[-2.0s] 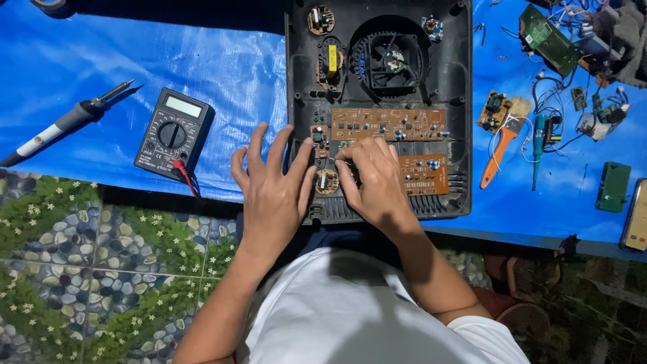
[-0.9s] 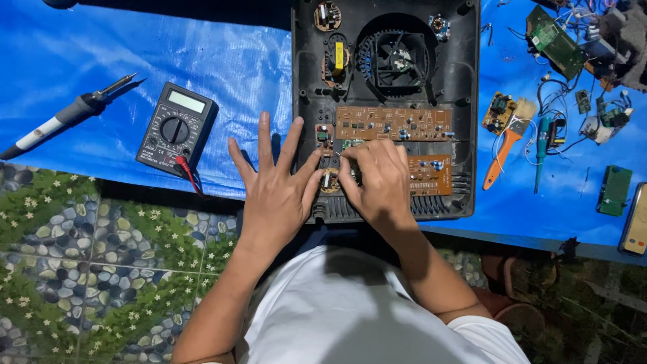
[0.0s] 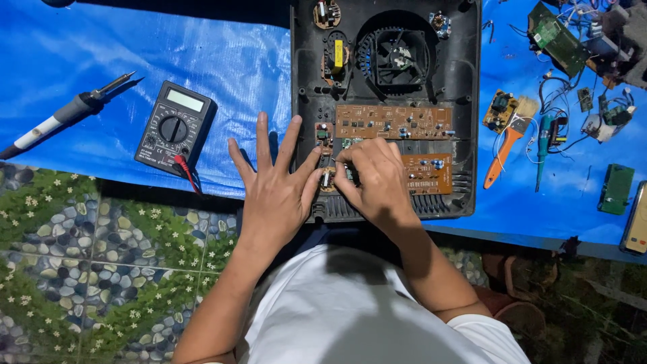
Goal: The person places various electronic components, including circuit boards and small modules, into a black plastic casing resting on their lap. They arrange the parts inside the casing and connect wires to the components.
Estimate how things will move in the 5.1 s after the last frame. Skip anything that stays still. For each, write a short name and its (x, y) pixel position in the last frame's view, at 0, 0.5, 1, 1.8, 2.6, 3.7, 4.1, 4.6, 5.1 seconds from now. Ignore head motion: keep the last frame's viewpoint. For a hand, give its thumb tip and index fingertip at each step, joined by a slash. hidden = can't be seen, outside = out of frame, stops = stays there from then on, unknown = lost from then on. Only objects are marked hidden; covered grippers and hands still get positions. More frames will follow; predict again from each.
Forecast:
left hand: (321, 168)/(319, 153) (321, 169)/(319, 153) (321, 170)/(318, 154) (321, 170)/(318, 154) (319, 169)/(317, 138) (312, 141)/(324, 126) stops

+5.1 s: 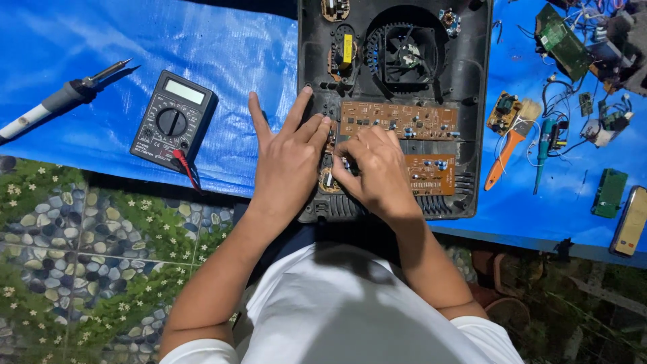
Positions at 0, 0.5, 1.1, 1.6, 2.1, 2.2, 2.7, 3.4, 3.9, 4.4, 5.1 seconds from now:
short white wire: hidden hidden hidden hidden (330, 152) (329, 152) (330, 152) (332, 151) (348, 155) (331, 162) (325, 165)
left hand: (315, 133)/(329, 118) (314, 133)/(329, 118) (315, 134)/(329, 118) (314, 135)/(329, 118) (312, 136)/(329, 122) (314, 137)/(329, 121) (313, 138)/(328, 124) (313, 136)/(330, 120) (319, 145)/(332, 111) (318, 172)/(319, 159) (314, 177)/(317, 160)
right hand: (334, 153)/(339, 155) (334, 152)/(337, 153) (333, 155)/(337, 155) (333, 150)/(336, 153) (334, 157)/(331, 150) (333, 157)/(331, 151) (335, 156)/(332, 152) (340, 152)/(336, 149) (361, 161)/(354, 153) (345, 174)/(337, 162) (326, 174)/(329, 167)

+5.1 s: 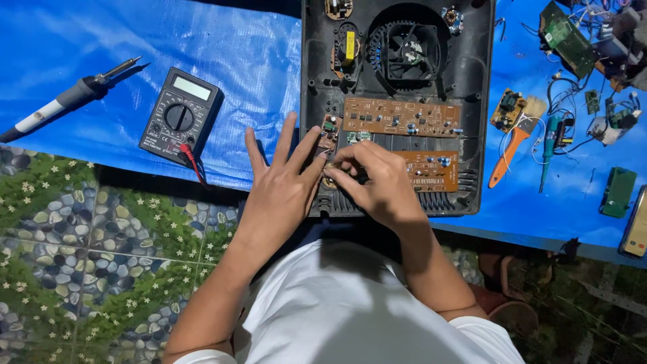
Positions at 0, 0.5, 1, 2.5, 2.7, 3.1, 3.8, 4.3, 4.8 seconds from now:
left hand: (319, 173)/(322, 156) (320, 174)/(324, 163) (322, 173)/(325, 164) (305, 172)/(305, 135) (288, 169)/(289, 138) (261, 163)/(262, 145) (256, 190)/(247, 201) (245, 213)/(230, 212) (262, 196)/(249, 201)
right hand: (331, 170)/(334, 162) (341, 180)/(337, 169) (342, 185)/(340, 184) (349, 176)/(349, 164) (353, 163)/(349, 150) (333, 147)/(333, 118) (350, 144)/(347, 112) (503, 166)/(526, 139) (519, 174)/(530, 163)

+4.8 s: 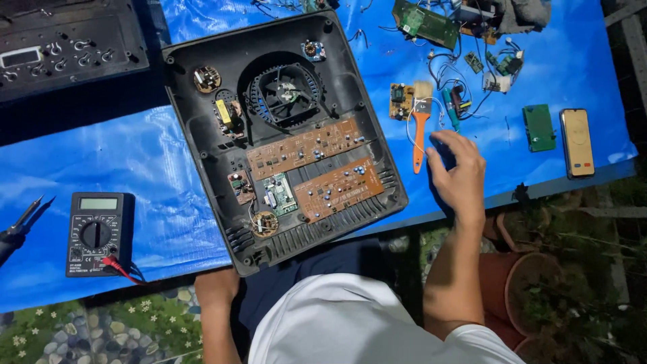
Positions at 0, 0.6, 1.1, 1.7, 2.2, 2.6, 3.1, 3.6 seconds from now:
long white wire: (409, 121) (409, 120) (362, 178) (282, 277) (320, 258) (340, 279) (347, 267) (309, 269)
left hand: (233, 265)/(225, 274) (233, 261)/(225, 275) (238, 272)/(218, 277) (282, 303)/(297, 297) (305, 300)/(308, 307) (322, 307)/(311, 312) (321, 308)/(314, 308) (292, 306)/(289, 311)
right hand: (428, 150)/(432, 137) (418, 152)/(419, 150) (479, 144)/(480, 138) (321, 326)/(313, 323) (326, 277)/(313, 245) (346, 255)/(341, 254) (369, 242)/(365, 241) (422, 224)/(409, 207)

